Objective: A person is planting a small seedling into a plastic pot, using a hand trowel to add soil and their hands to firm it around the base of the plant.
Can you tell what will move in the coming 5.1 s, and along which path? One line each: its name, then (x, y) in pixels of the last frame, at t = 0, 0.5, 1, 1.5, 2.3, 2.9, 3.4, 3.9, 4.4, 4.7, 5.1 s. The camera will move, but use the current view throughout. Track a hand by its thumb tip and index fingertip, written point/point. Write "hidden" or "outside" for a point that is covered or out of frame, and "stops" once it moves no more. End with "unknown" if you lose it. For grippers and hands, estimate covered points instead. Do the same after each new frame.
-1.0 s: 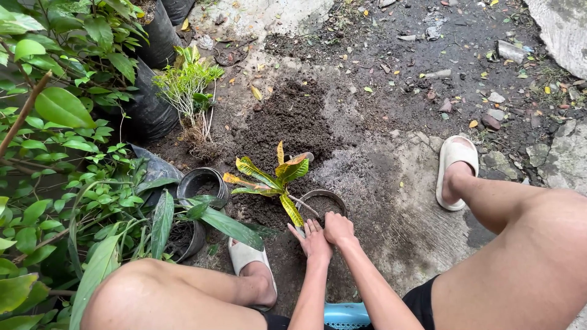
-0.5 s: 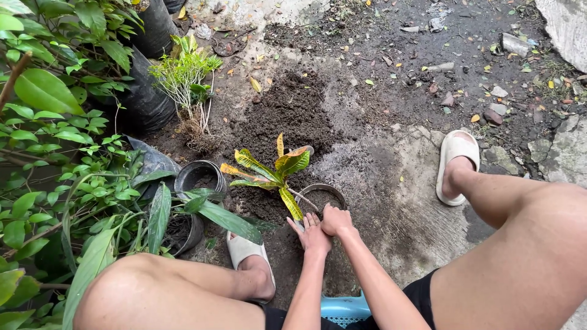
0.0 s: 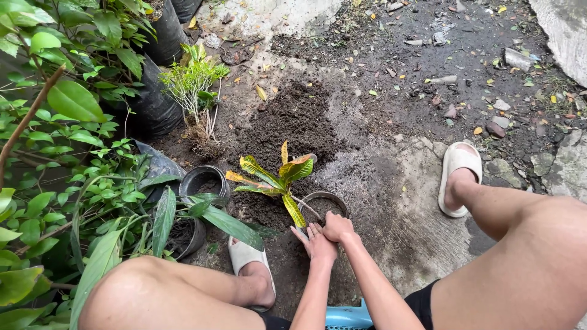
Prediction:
left hand: (325, 235)/(315, 223) (330, 235)/(316, 224) (331, 238)/(318, 226) (334, 241)/(324, 229) (337, 245)/(331, 233) (329, 243)/(317, 225) (327, 242)/(320, 225) (331, 245)/(325, 228) (332, 246)/(328, 234) (336, 245)/(327, 234) (339, 241)/(327, 235)

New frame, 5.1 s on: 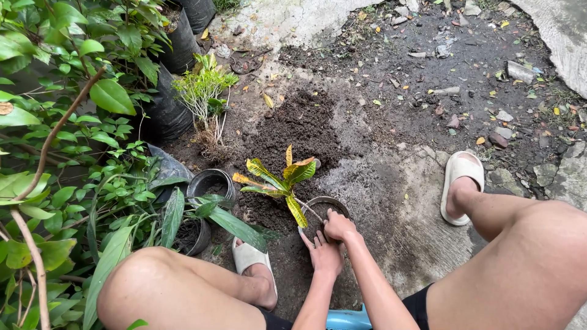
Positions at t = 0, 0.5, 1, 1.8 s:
left hand: (342, 246)/(331, 240) (341, 242)/(325, 231) stops
right hand: (325, 221)/(329, 215) (331, 225)/(327, 213) (328, 233)/(329, 216) (337, 219)/(334, 207)

